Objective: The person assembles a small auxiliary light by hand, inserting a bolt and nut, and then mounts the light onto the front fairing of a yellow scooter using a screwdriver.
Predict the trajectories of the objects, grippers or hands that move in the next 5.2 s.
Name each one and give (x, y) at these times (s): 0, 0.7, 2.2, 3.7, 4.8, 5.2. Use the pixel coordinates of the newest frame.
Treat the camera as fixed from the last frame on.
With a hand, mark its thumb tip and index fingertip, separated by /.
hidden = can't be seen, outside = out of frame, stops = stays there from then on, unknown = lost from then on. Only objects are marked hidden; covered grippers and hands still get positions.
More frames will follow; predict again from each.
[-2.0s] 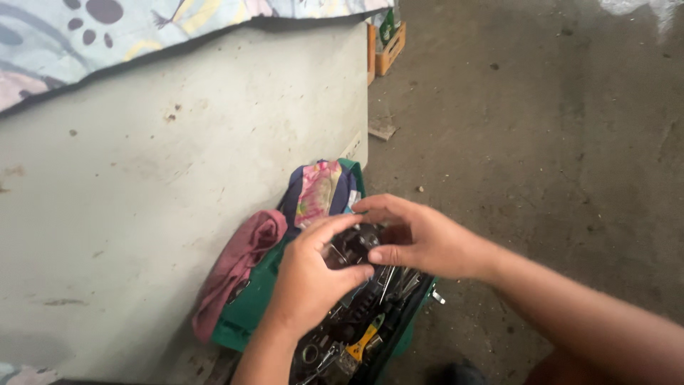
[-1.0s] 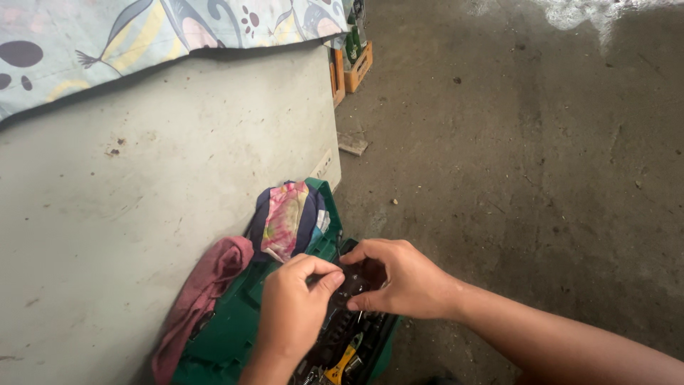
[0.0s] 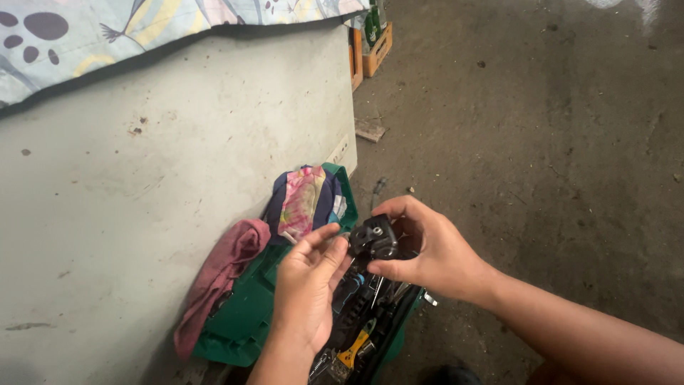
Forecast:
black auxiliary light with bracket and cable: (375, 238) (362, 253) (307, 246) (394, 304) (361, 296) (314, 277)
left hand: (339, 240)/(339, 229) (324, 242)/(346, 242) (279, 223)/(298, 229) (380, 258)/(386, 270) (355, 249)/(359, 238) (299, 236)/(306, 230)
right hand: (373, 270)/(375, 218) (372, 286)/(361, 233) (388, 267)/(391, 268) (401, 252)/(394, 250) (381, 248)/(368, 240) (372, 284)/(364, 272)

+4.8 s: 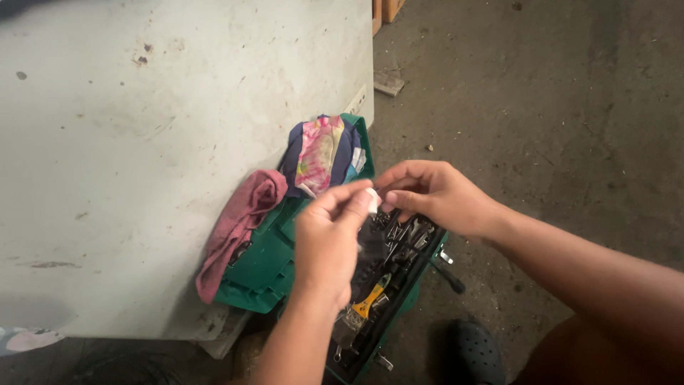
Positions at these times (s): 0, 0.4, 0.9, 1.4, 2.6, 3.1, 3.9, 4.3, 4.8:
black auxiliary light with bracket and cable: (370, 244) (320, 222) (318, 230) (363, 209) (544, 212) outside outside outside outside
screwdriver with black and blue handle: (345, 235) (345, 235) (377, 212) (416, 185) outside outside outside hidden outside
left hand: (366, 194)/(371, 183) (306, 178)/(313, 172) (306, 178)/(311, 171) (349, 163)/(355, 157) (587, 172)/(593, 183) outside outside outside unknown
right hand: (393, 195)/(380, 187) (378, 236)/(371, 225) (342, 245)/(342, 244) (393, 197)/(396, 193) outside outside outside unknown

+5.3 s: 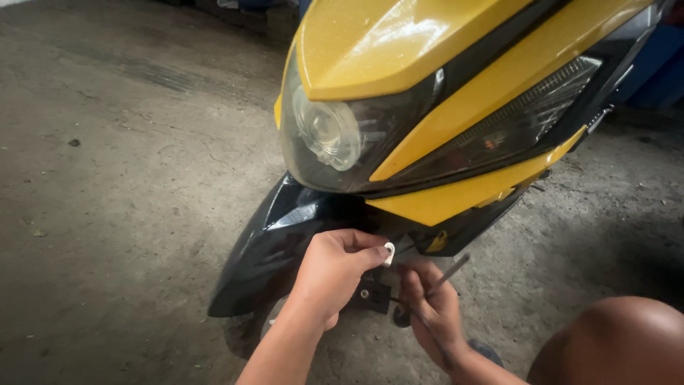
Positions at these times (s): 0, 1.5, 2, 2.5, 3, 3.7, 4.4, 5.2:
black auxiliary light with bracket and cable: (372, 293) (370, 309) (363, 309) (355, 311) (361, 312) (371, 307) (387, 279) (411, 252)
screwdriver with black and blue handle: (430, 293) (435, 284) (433, 285) (431, 286) (435, 275) (428, 281) (436, 278) (447, 273)
left hand: (385, 251)/(385, 249) (368, 255)/(374, 250) (363, 255)/(372, 257) (359, 252)/(369, 253) (363, 251)/(372, 252) (373, 254)/(375, 249) (375, 230)/(386, 220) (379, 210)/(384, 207)
right hand: (407, 277)/(397, 275) (389, 273)/(382, 262) (387, 272)/(382, 260) (382, 278)/(381, 269) (391, 265)/(391, 252) (390, 268)/(380, 260) (421, 263)/(406, 265) (432, 253)/(425, 245)

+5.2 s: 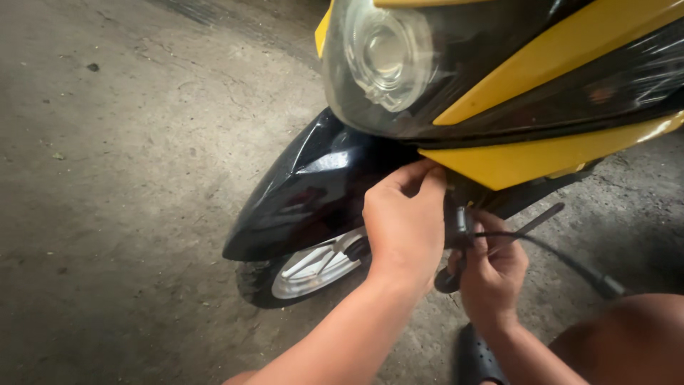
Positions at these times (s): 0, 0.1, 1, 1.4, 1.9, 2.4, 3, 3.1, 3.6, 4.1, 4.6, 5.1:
black auxiliary light with bracket and cable: (458, 222) (459, 219) (475, 223) (477, 218) (482, 215) (483, 218) (495, 213) (493, 216) (489, 206) (493, 210) (498, 208) (487, 220)
screwdriver with black and blue handle: (491, 251) (489, 252) (475, 295) (468, 313) (509, 265) (510, 251) (517, 244) (517, 242) (524, 243) (527, 244) (524, 240) (521, 258)
left hand: (438, 167)/(440, 166) (439, 162)/(444, 162) (456, 166)/(454, 164) (450, 173)/(448, 163) (453, 176)/(454, 168) (446, 175)/(452, 161) (454, 169)/(460, 152) (458, 167)/(461, 151) (459, 169)/(459, 156) (453, 172)/(456, 156) (463, 167)/(467, 152) (445, 196)/(445, 177)
right hand: (477, 228)/(468, 219) (472, 231)/(463, 220) (458, 244)/(450, 241) (455, 284)/(442, 279) (503, 226)/(513, 202) (511, 208)/(494, 202) (528, 196)/(501, 198) (524, 196)/(498, 198) (478, 221)/(525, 191) (479, 223)/(569, 178) (482, 214)/(570, 176) (481, 229)/(545, 174)

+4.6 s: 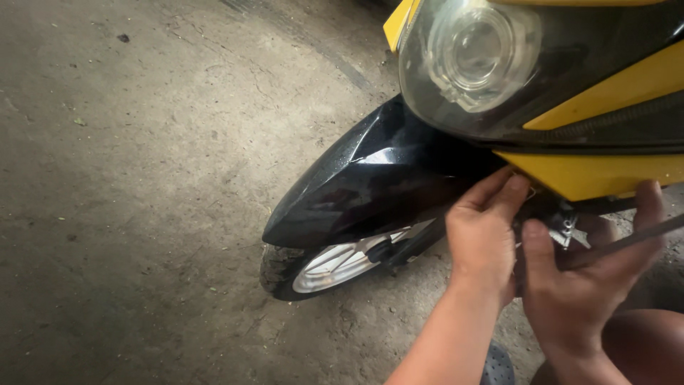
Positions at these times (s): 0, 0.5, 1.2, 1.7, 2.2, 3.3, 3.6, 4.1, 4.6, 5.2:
black auxiliary light with bracket and cable: (550, 226) (539, 236) (544, 242) (534, 248) (535, 248) (534, 227) (528, 229) (524, 220) (535, 223) (543, 220)
screwdriver with black and blue handle: (577, 260) (573, 278) (587, 284) (586, 277) (582, 283) (561, 272) (551, 267) (570, 257) (584, 274) (591, 275)
left hand: (518, 180)/(520, 166) (497, 207)/(496, 189) (511, 209)/(505, 208) (517, 207)/(509, 193) (527, 201)/(512, 185) (509, 191)/(512, 188) (498, 181)/(502, 180) (505, 176)/(510, 169) (492, 180)/(501, 176) (502, 175)/(514, 182)
right hand: (530, 230)/(640, 202) (532, 244)/(609, 197) (546, 249)/(615, 190) (553, 254)/(595, 179) (538, 255)/(613, 171) (508, 243)/(610, 189) (497, 236)/(587, 180) (517, 230)/(604, 193) (526, 232)/(607, 187) (539, 228)/(615, 189)

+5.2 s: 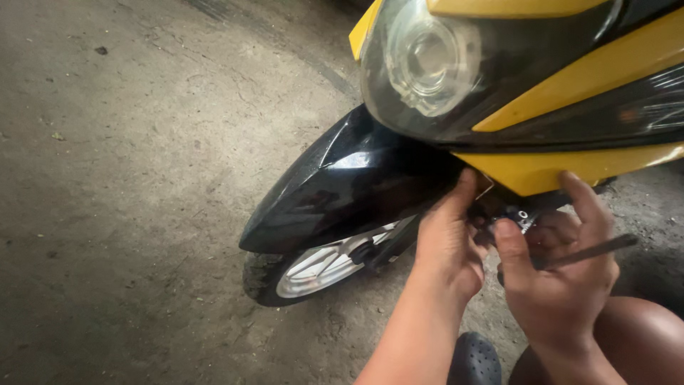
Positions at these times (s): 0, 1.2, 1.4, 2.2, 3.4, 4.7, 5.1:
black auxiliary light with bracket and cable: (507, 216) (503, 218) (505, 218) (501, 219) (502, 220) (500, 219) (496, 228)
screwdriver with black and blue handle: (548, 265) (548, 266) (547, 266) (543, 267) (541, 264) (549, 270) (454, 308)
left hand: (468, 174)/(481, 180) (467, 174)/(481, 167) (475, 175)/(485, 164) (467, 178)/(483, 171) (469, 176)/(490, 165) (456, 180)/(475, 175) (444, 251)/(451, 244)
right hand: (500, 224)/(566, 183) (498, 229)/(571, 182) (498, 228)/(572, 180) (494, 230)/(565, 182) (488, 235)/(588, 195) (501, 239)/(611, 196) (459, 305)/(438, 303)

